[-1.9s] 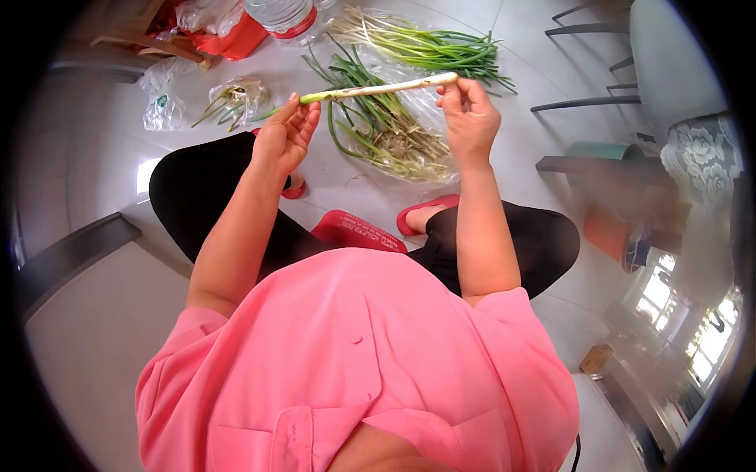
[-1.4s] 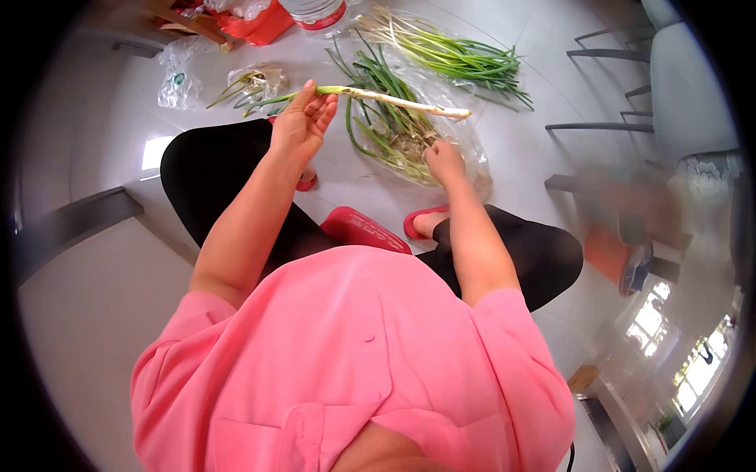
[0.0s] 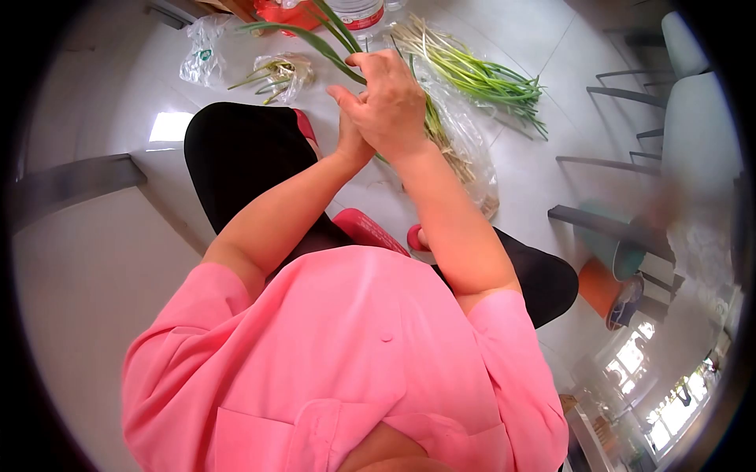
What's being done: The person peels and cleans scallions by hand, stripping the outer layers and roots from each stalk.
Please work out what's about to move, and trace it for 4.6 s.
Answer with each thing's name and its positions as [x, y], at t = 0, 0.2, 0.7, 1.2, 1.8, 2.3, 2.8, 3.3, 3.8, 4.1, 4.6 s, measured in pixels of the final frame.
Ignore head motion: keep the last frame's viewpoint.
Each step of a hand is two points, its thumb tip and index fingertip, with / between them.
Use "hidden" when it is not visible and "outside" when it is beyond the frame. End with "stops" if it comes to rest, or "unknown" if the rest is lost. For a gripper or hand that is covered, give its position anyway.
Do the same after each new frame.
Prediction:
long green scallion: [360, 80] [373, 73] [383, 98] [386, 107] [381, 107] [363, 97] [308, 74] [306, 70] [364, 90] [374, 91] [381, 97]
outer scallion leaf: hidden hidden hidden hidden [470, 62] [489, 120] [488, 153] [426, 152] [365, 154] stops
left hand: [393, 102]/[392, 97] [392, 99]/[389, 88] [380, 73]/[395, 75] [378, 73]/[399, 79] [367, 68]/[383, 78] [337, 60]/[354, 70] [253, 48]/[275, 44] [242, 42]/[261, 42] [333, 52]/[346, 63] [372, 70]/[379, 77] [378, 74]/[381, 84]
right hand: [346, 80]/[359, 62] [361, 68]/[372, 60] [401, 67]/[393, 70] [407, 69]/[400, 71] [417, 91]/[407, 87] [445, 148]/[437, 143] [477, 176]/[476, 175] [448, 173]/[449, 164] [397, 127]/[414, 104] [400, 119]/[407, 114] [408, 118]/[402, 124]

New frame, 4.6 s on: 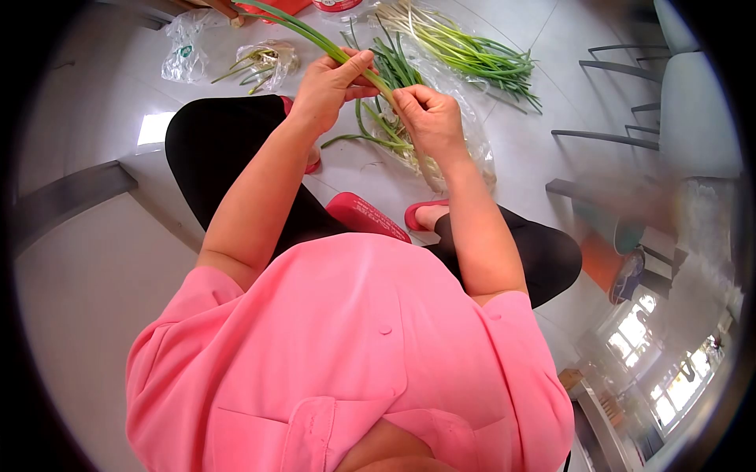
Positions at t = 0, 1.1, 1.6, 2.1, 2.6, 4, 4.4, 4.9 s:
long green scallion: [370, 76] [351, 80] [320, 69] [337, 59] [352, 49] [336, 39] [304, 44] [324, 38]
outer scallion leaf: [354, 137] [354, 137] [354, 137] [354, 137] [354, 137] [354, 137] [354, 137] [386, 111]
left hand: [365, 52]/[369, 62] [352, 68]/[360, 67] [321, 55]/[327, 56] [338, 44]/[343, 48] [385, 72]/[386, 67] [385, 72]/[388, 71] [352, 68]/[352, 68] [375, 67]/[375, 62]
right hand: [399, 95]/[394, 102] [460, 103]/[452, 111] [459, 119]/[453, 119] [414, 109]/[404, 118] [414, 112]/[405, 118] [422, 140]/[427, 136] [391, 142]/[383, 132] [395, 122]/[397, 121]

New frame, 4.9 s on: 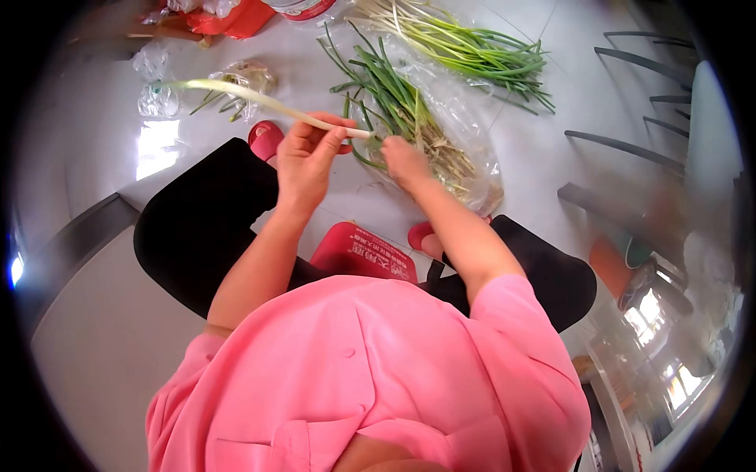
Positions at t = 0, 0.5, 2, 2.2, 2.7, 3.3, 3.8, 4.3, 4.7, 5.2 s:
long green scallion: [269, 103] [397, 76] hidden hidden hidden hidden hidden hidden hidden hidden
scallion with forked leaves: hidden hidden hidden hidden [390, 127] [390, 131] [367, 117] [380, 107] [382, 99] [369, 115]
left hand: [340, 129]/[340, 120] [437, 194]/[437, 187] [389, 184]/[400, 171] [401, 157]/[404, 152] [417, 139]/[419, 138] [400, 132]/[409, 140] [350, 102]/[362, 106] [360, 76]/[371, 84] [406, 113]/[408, 116] [390, 119]/[394, 122]
right hand: [385, 152]/[388, 149] [444, 161]/[454, 145] [430, 138]/[434, 132] [435, 146]/[437, 139] [428, 158]/[438, 150] [437, 176]/[443, 176] [464, 178]/[467, 176] [450, 170]/[463, 157] [430, 164]/[431, 162] [463, 174]/[460, 171]

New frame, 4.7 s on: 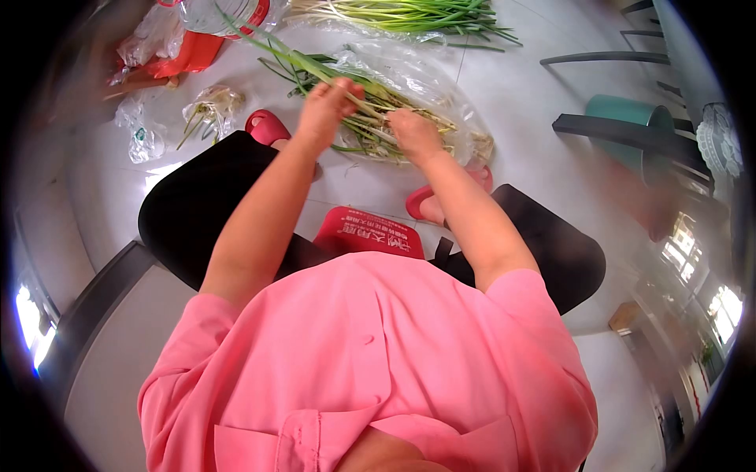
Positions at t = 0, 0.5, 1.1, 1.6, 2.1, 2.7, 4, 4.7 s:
scallion with forked leaves: [321, 77] [319, 96] [317, 111] [319, 88] [327, 85] [305, 98] [301, 110] [290, 119]
left hand: [344, 80]/[349, 83] [336, 92]/[341, 94] [322, 105]/[328, 105] [340, 99]/[347, 96] [363, 99]/[367, 96] [369, 123]/[376, 121] [375, 131]/[383, 134] [375, 134]/[383, 138]
right hand: [393, 124]/[394, 122] [436, 128]/[434, 126] [443, 140]/[445, 138] [414, 121]/[409, 113] [405, 118]/[409, 119] [415, 126]/[419, 133] [403, 134]/[403, 142] [391, 134]/[396, 145]

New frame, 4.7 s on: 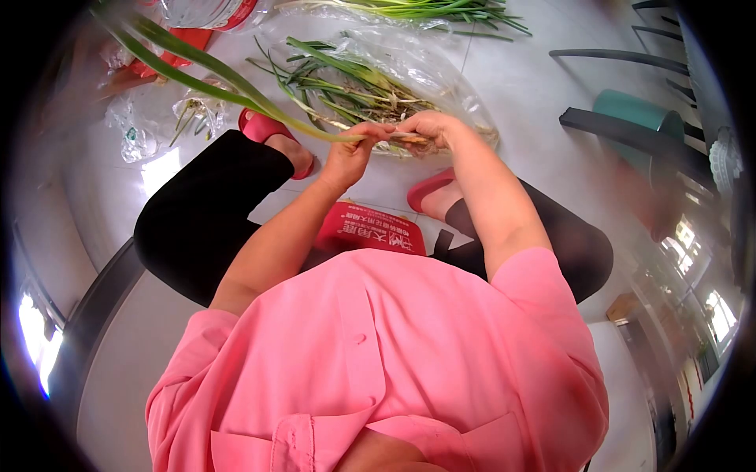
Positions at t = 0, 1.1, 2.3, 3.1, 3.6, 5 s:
scallion with forked leaves: [283, 118] [335, 66] hidden hidden hidden hidden
slender green scallion: hidden hidden [338, 106] [295, 93] [316, 82] [278, 92]
left hand: [376, 135]/[385, 139] [380, 98]/[387, 97] [384, 111]/[389, 126] [364, 115]/[368, 113] [381, 129]/[381, 124] [278, 95]/[278, 89]
right hand: [392, 129]/[397, 141] [433, 109]/[431, 123] [424, 130]/[426, 134] [424, 113]/[431, 119] [363, 101]/[375, 81] [386, 109]/[393, 105]

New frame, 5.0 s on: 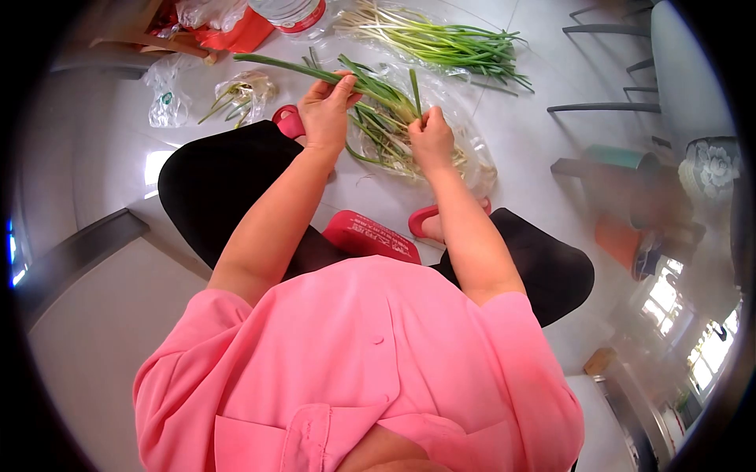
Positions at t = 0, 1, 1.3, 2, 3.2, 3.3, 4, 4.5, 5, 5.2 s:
slender green scallion: [344, 80] [348, 81] [350, 80] [336, 96] [339, 102] [339, 101] [337, 99] [409, 69] [431, 27] hidden
left hand: [350, 77]/[350, 74] [334, 65]/[336, 63] [391, 102]/[393, 102] [347, 91]/[354, 96] [343, 96]/[350, 101] [343, 95]/[349, 100] [349, 98]/[355, 104] [395, 105]/[387, 107] [398, 12]/[399, 10] [407, 103]/[412, 99]
right hand: [418, 120]/[423, 119] [412, 138]/[418, 136] [397, 132]/[406, 131] [425, 151]/[424, 152] [448, 163]/[446, 164] [449, 164]/[447, 165] [450, 167]/[454, 166] [425, 153]/[427, 152] [431, 144]/[429, 141] [418, 148]/[415, 140]

